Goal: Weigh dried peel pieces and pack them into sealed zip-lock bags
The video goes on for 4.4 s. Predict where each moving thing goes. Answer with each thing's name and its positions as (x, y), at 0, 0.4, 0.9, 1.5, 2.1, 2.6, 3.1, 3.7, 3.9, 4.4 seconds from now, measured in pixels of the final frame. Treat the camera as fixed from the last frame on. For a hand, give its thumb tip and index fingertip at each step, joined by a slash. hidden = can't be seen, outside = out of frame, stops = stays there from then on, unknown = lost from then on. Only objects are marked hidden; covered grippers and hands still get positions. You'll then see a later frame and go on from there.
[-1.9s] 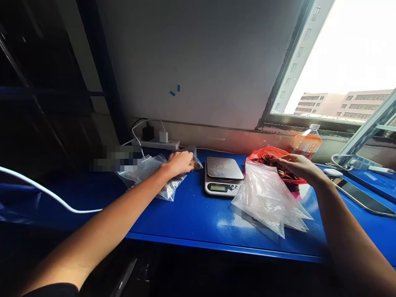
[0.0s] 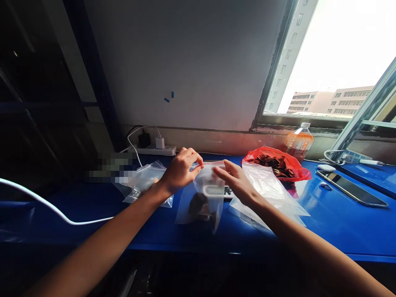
clear zip-lock bag: (202, 196) (202, 214) (201, 212) (201, 212) (203, 210) (204, 211) (197, 203) (198, 211) (204, 221) (196, 215)
left hand: (201, 166)/(202, 167) (213, 181)/(214, 184) (217, 184)/(218, 186) (215, 182)/(216, 185) (217, 182)/(216, 187) (217, 182)/(219, 187) (210, 176)/(212, 178) (209, 181)/(201, 181) (206, 181)/(194, 183) (200, 170)/(187, 176)
right hand: (214, 168)/(217, 173) (220, 181)/(219, 175) (220, 185)/(219, 178) (219, 183)/(219, 178) (218, 182)/(220, 178) (224, 181)/(221, 179) (214, 182)/(217, 186) (215, 183)/(216, 188) (215, 182)/(219, 188) (215, 178)/(232, 186)

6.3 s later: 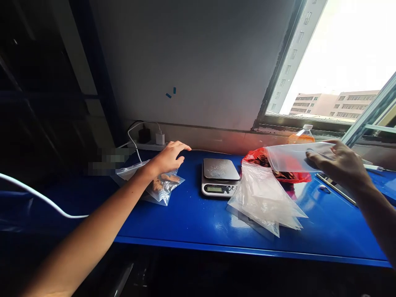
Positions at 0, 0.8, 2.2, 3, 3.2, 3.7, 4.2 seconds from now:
clear zip-lock bag: hidden (284, 144) (225, 160) (213, 191) (211, 198) (216, 215) (216, 197)
left hand: (183, 157)/(191, 152) (182, 161)/(190, 156) (201, 163)/(199, 166) (201, 162)/(199, 167) (201, 165)/(200, 169) (211, 172)/(209, 176) (203, 165)/(203, 171)

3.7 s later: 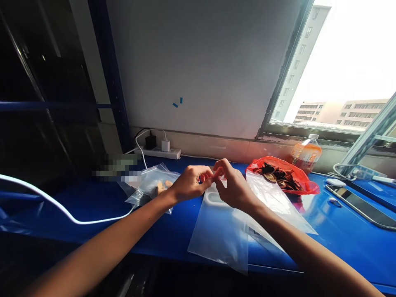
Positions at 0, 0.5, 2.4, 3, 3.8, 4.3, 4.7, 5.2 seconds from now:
clear zip-lock bag: (222, 226) (221, 208) (277, 197) stops
clear zip-lock bag: (157, 185) (157, 185) (157, 185) (166, 200) (206, 221) (207, 222) (208, 228) (207, 243)
left hand: (216, 180)/(214, 184) (208, 174)/(208, 180) (161, 178)/(157, 165) (155, 181)/(155, 179) (204, 180)/(204, 177) (205, 183)/(205, 180) (209, 186)/(208, 189) (219, 194)/(216, 202)
right hand: (217, 181)/(216, 174) (228, 173)/(231, 165) (263, 164)/(266, 161) (214, 187)/(211, 184) (218, 184)/(216, 178) (219, 184)/(217, 177) (218, 186)/(223, 184) (223, 199)/(222, 191)

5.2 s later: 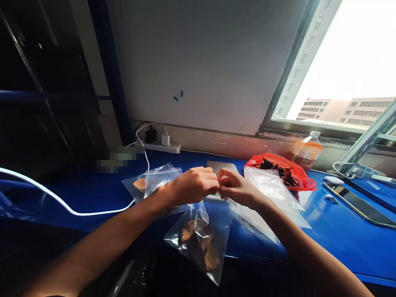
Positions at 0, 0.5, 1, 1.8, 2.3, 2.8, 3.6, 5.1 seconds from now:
clear zip-lock bag: (202, 233) (199, 227) (204, 230) (229, 162) (269, 152) (295, 145) (237, 147) (221, 236)
left hand: (216, 188)/(213, 195) (210, 186)/(212, 186) (205, 182)/(203, 183) (203, 155)/(198, 151) (202, 171)/(204, 163) (199, 178)/(202, 171) (209, 161)/(210, 164) (211, 188)/(208, 192)
right hand: (220, 193)/(219, 186) (216, 189)/(221, 195) (219, 185)/(228, 192) (239, 174)/(245, 163) unknown

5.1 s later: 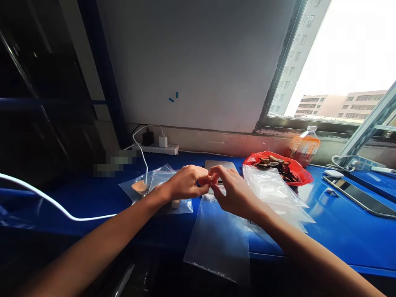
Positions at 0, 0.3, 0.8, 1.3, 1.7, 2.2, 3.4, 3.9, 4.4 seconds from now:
clear zip-lock bag: (220, 235) (219, 236) (223, 226) (218, 205) (217, 199) (208, 196) (240, 184) (273, 192) (273, 192)
left hand: (208, 186)/(206, 191) (214, 184)/(215, 188) (211, 180)/(206, 188) (203, 169)/(201, 176) (199, 168)/(197, 173) (201, 166)/(200, 168) (195, 167)/(199, 169) (173, 177)/(174, 172) (175, 178)/(186, 176)
right hand: (217, 185)/(211, 179) (220, 183)/(213, 175) (219, 182)/(215, 176) (229, 170)/(230, 161) (237, 165)/(240, 157) (232, 169)/(233, 159) (262, 156)/(259, 147) (276, 167)/(279, 168) (213, 172)/(211, 167)

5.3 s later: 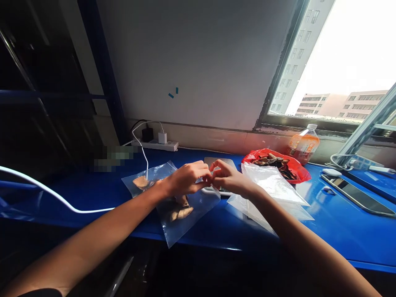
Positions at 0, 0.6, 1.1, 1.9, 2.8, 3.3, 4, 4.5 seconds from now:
clear zip-lock bag: (184, 210) (186, 206) (183, 219) (210, 183) (224, 144) (306, 146) (292, 137) (299, 131)
clear zip-lock bag: (147, 182) (147, 182) (147, 182) (147, 182) (147, 182) (147, 182) (147, 182) (162, 177)
left hand: (211, 184)/(210, 184) (207, 178)/(206, 181) (201, 181)/(202, 181) (185, 172)/(187, 171) (191, 153)/(190, 154) (191, 169)/(195, 159) (174, 172)/(174, 162) (173, 162)/(178, 155)
right hand: (213, 183)/(212, 173) (213, 176)/(212, 177) (205, 181)/(210, 184) (225, 150)/(225, 156) (238, 169)/(243, 161) (313, 146)/(324, 140) (296, 125)/(301, 127) (305, 119)/(309, 116)

